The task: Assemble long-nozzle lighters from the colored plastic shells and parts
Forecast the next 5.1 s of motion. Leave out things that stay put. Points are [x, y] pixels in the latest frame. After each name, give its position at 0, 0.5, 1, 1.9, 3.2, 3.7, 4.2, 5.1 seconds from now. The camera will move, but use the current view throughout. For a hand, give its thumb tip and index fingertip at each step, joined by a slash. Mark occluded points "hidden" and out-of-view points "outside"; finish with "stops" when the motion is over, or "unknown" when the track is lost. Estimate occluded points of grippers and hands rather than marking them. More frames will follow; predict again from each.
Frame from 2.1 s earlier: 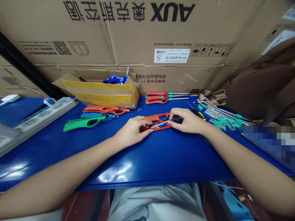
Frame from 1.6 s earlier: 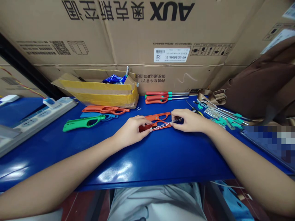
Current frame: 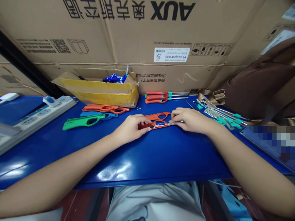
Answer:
open orange lighter shell with wires and metal nozzle: [158, 125] [159, 127] [160, 129] [160, 130] [157, 132] stops
left hand: [151, 128]/[152, 125] [151, 130]/[152, 126] [152, 131]/[154, 128] [153, 133]/[154, 134] [152, 129]/[153, 130] [153, 129]/[154, 131] [156, 133]/[156, 129] [155, 135]/[157, 129]
right hand: [173, 123]/[171, 126] [169, 127]/[172, 128] [170, 131]/[173, 130] [172, 133]/[172, 132] [166, 134]/[167, 133] [162, 131]/[161, 130] [160, 129]/[156, 130] [163, 130]/[158, 132]

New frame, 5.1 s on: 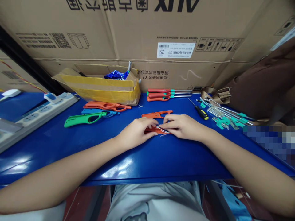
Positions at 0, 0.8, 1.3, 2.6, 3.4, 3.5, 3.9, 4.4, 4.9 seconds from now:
left hand: [157, 133]/[159, 127] [156, 134]/[158, 127] [156, 134]/[159, 126] [155, 127]/[157, 127] stops
right hand: [165, 128]/[159, 131] [165, 129]/[160, 130] [165, 127]/[160, 127] [176, 132]/[175, 130] [161, 130]/[164, 129] [157, 132]/[159, 129] [158, 131]/[159, 130] stops

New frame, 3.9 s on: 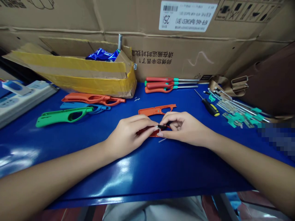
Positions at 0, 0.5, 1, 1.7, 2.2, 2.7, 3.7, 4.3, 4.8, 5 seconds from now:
left hand: [156, 129]/[159, 128] [156, 129]/[159, 127] [156, 130]/[159, 128] [156, 127]/[158, 127] [156, 124]/[155, 126] [155, 124]/[156, 126] [156, 135]/[159, 128] stops
right hand: [159, 134]/[160, 131] [161, 132]/[162, 130] [161, 133]/[160, 129] [157, 135]/[160, 136] [158, 133]/[164, 122] [162, 129]/[160, 131] [166, 131]/[167, 134] [166, 129]/[168, 131] [166, 127]/[159, 128] [166, 127]/[158, 128]

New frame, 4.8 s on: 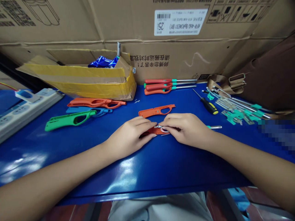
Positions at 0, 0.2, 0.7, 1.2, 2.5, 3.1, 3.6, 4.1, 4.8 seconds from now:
right hand: [166, 127]/[159, 128] [165, 127]/[158, 128] [165, 127]/[159, 127] [165, 128]/[158, 130] [164, 129]/[160, 130] [164, 130]/[161, 132] [190, 126]/[184, 125] [189, 128]/[182, 130] [188, 129]/[187, 133]

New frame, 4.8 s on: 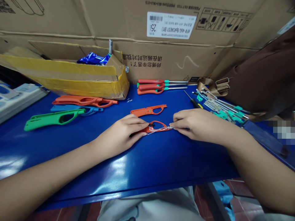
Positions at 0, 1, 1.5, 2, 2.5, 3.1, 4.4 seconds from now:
right hand: [178, 128]/[177, 132] [166, 129]/[172, 128] [165, 126]/[170, 126] [166, 126]/[170, 124] [165, 125]/[171, 124] [165, 126]/[171, 126] [198, 101]/[200, 98]

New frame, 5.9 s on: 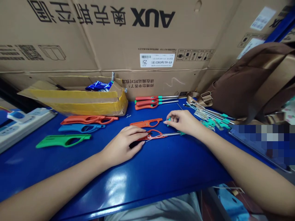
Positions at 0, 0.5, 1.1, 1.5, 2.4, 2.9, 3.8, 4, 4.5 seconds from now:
open orange lighter shell with wires and metal nozzle: [149, 136] [149, 138] [148, 142] [148, 142] [149, 141] [148, 143] [147, 145] stops
small teal plastic trigger: [169, 120] [170, 126] [164, 131] [162, 130] [163, 129] [155, 139] [153, 144] [152, 142] [150, 143]
left hand: [143, 142]/[150, 136] [143, 142]/[152, 136] [142, 147]/[153, 138] [143, 145]/[153, 137] [143, 145]/[151, 137] [144, 146]/[150, 143] [142, 149]/[147, 143] stops
right hand: [164, 123]/[167, 122] [173, 124]/[168, 124] [167, 129]/[172, 131] [161, 130]/[163, 131] [167, 133]/[169, 133] [162, 140]/[163, 143] [160, 143]/[161, 146] [160, 142]/[161, 145] [158, 143]/[159, 146]

